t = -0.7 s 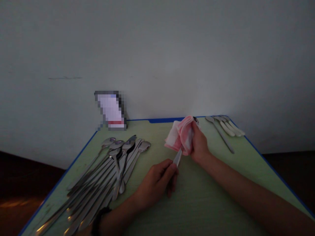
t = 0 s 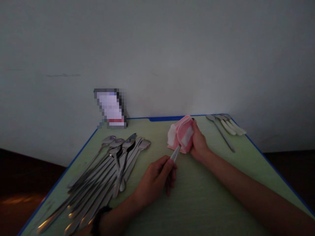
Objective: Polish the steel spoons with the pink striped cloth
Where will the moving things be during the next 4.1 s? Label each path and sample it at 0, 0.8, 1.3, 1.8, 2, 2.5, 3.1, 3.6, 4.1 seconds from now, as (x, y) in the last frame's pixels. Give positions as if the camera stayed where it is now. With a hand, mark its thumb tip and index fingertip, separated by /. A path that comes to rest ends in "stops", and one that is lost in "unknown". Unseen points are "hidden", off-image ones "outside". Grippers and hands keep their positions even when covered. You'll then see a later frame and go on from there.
pink striped cloth: (181, 134) (183, 130) (180, 131) (181, 130) (181, 127) (182, 126) (180, 125) (177, 131) (170, 140)
round steel spoon: (179, 147) (181, 147) (180, 148) (180, 147) (180, 146) (181, 146) (181, 143) (179, 141) (176, 140)
left hand: (175, 161)/(176, 170) (177, 165)/(176, 178) (177, 164)/(177, 175) (176, 163)/(177, 174) (177, 164)/(177, 175) (176, 164)/(177, 174) (174, 162)/(177, 170) (173, 162)/(175, 170) (170, 158)/(172, 169)
right hand: (193, 120)/(186, 124) (190, 123)/(187, 122) (187, 124)/(183, 126) (192, 122)/(187, 126) (191, 120)/(188, 122) (187, 122)/(187, 121) (187, 120)/(185, 131) (183, 128)/(185, 142) (174, 138)/(177, 148)

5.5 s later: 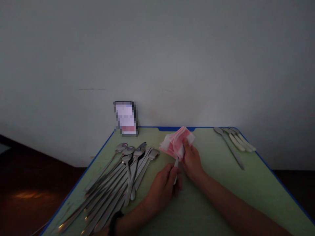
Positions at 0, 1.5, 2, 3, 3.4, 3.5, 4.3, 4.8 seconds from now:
left hand: (179, 169)/(182, 175) (179, 170)/(182, 169) (178, 172)/(181, 171) (180, 172)/(182, 171) (179, 171)/(180, 173) (179, 171)/(180, 174) (178, 171)/(181, 169) (181, 173)/(184, 171)
right hand: (184, 142)/(180, 149) (182, 140)/(179, 142) (180, 141)/(178, 143) (181, 141)/(178, 141) (183, 145)/(181, 146) (184, 145)/(183, 147) (188, 141)/(181, 148) (183, 144)/(182, 140)

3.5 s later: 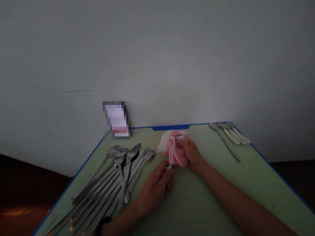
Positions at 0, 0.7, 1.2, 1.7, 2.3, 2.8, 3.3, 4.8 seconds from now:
pink striped cloth: (173, 146) (175, 143) (174, 144) (175, 142) (177, 141) (186, 136) (178, 144) hidden
round steel spoon: (170, 165) (173, 160) (173, 164) (180, 161) (176, 158) (183, 155) (178, 155) (176, 158)
left hand: (173, 169)/(175, 173) (172, 169)/(176, 167) (175, 172)/(179, 169) (180, 178)/(179, 184) (176, 172)/(176, 180) (180, 178)/(186, 176) (179, 174)/(181, 186) (174, 168)/(179, 173)
right hand: (178, 143)/(178, 145) (182, 138)/(176, 146) (177, 142)/(176, 137) unknown

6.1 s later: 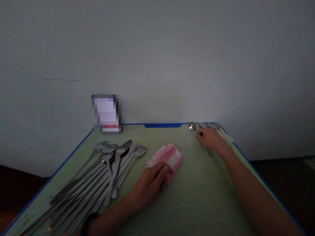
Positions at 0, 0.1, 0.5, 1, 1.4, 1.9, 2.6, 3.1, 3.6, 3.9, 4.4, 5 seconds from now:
pink striped cloth: (166, 159) (167, 158) (167, 158) (167, 158) (167, 158) (167, 158) (167, 158) (167, 158) (167, 158) (163, 165) (160, 168) (160, 168)
round steel spoon: (116, 167) (116, 167) (116, 167) (116, 167) (116, 167) (116, 167) (116, 167) (116, 167) (116, 167) (114, 169) (112, 173) (113, 170)
left hand: (169, 167)/(173, 177) (170, 168)/(173, 178) (170, 170)/(172, 180) (171, 171)/(172, 182) (171, 171)/(173, 182) (171, 174)/(173, 184) (172, 175)/(172, 184) (172, 175)/(172, 184) (172, 178)/(173, 186) (153, 175)/(148, 179) (120, 162)/(106, 172) (126, 161)/(120, 168)
right hand: (198, 135)/(200, 139) (199, 135)/(201, 139) (201, 135)/(201, 135) (194, 139)/(196, 138) (198, 136)/(201, 137) (201, 134)/(203, 135) (203, 135)/(205, 136) (203, 135)/(204, 136) (181, 137)/(183, 135) (168, 154)/(168, 150) stops

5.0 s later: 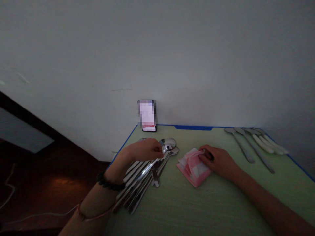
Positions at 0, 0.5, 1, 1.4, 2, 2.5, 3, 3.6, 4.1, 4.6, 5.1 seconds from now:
pink striped cloth: (194, 167) (194, 167) (195, 166) (200, 148) (214, 136) (218, 138) (216, 142) (212, 151) (207, 145) (199, 151) (212, 140)
round steel spoon: (157, 161) (161, 161) (158, 158) (175, 154) (190, 171) (187, 166) (190, 163) (189, 163) (188, 163) (190, 165) (202, 163)
left hand: (163, 155)/(159, 161) (169, 156)/(165, 161) (162, 152)/(160, 156) (183, 145)/(177, 156) (195, 163)/(196, 164) (192, 157)/(197, 157) (193, 159)/(199, 165) (194, 160)/(197, 172) (194, 158)/(197, 165) (197, 170)/(203, 175) (201, 172)/(195, 185)
right hand: (201, 157)/(199, 153) (201, 156)/(199, 153) (201, 156)/(199, 152) (211, 141)/(209, 140) (217, 139)/(220, 136) (219, 141)/(220, 137) (212, 147)/(210, 142) (211, 143)/(202, 145) (209, 153)/(205, 147) (199, 152)/(200, 151) (215, 138)/(206, 138)

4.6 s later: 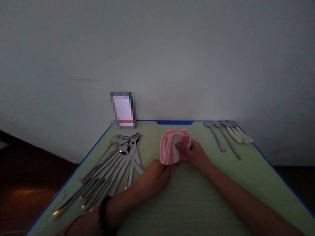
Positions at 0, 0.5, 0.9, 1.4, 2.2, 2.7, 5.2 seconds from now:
pink striped cloth: (174, 146) (188, 134) (182, 132) (183, 135) (186, 141) (183, 136) (192, 137)
round steel spoon: (166, 161) (178, 158) (171, 155) (172, 153) (179, 165) (174, 159) (175, 156)
left hand: (175, 165)/(180, 169) (178, 166)/(171, 180) (172, 157)/(168, 172) (173, 157)/(169, 172) (179, 171)/(173, 183) (177, 164)/(172, 178) (172, 164)/(174, 174)
right hand: (177, 147)/(179, 146) (193, 132)/(186, 133) (190, 134)/(189, 134) unknown

